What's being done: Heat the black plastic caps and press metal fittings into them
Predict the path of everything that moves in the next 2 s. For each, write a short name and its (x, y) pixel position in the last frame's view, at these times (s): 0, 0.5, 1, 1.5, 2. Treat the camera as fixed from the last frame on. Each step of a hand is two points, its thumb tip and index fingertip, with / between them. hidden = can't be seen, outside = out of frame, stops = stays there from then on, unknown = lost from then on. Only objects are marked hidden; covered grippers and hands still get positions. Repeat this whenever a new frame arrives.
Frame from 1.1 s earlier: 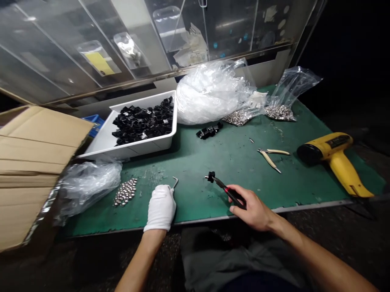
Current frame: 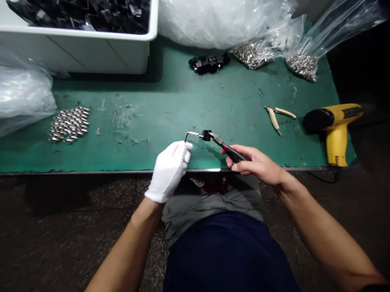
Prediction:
red and black pliers: (229, 151) (229, 154) (233, 164) (233, 165) (233, 169)
black plastic cap: (207, 135) (207, 140) (214, 150) (217, 149) (216, 153)
metal hex key: (186, 139) (187, 145) (193, 151) (198, 152) (203, 157)
left hand: (188, 146)/(192, 149) (189, 151)/(194, 156) (192, 156)/(197, 162) (197, 158)/(203, 163) (203, 162)/(207, 168)
right hand: (233, 169)/(223, 157) (233, 173)/(222, 159) (237, 181)/(226, 170) (233, 177)/(226, 172) (232, 180)/(228, 177)

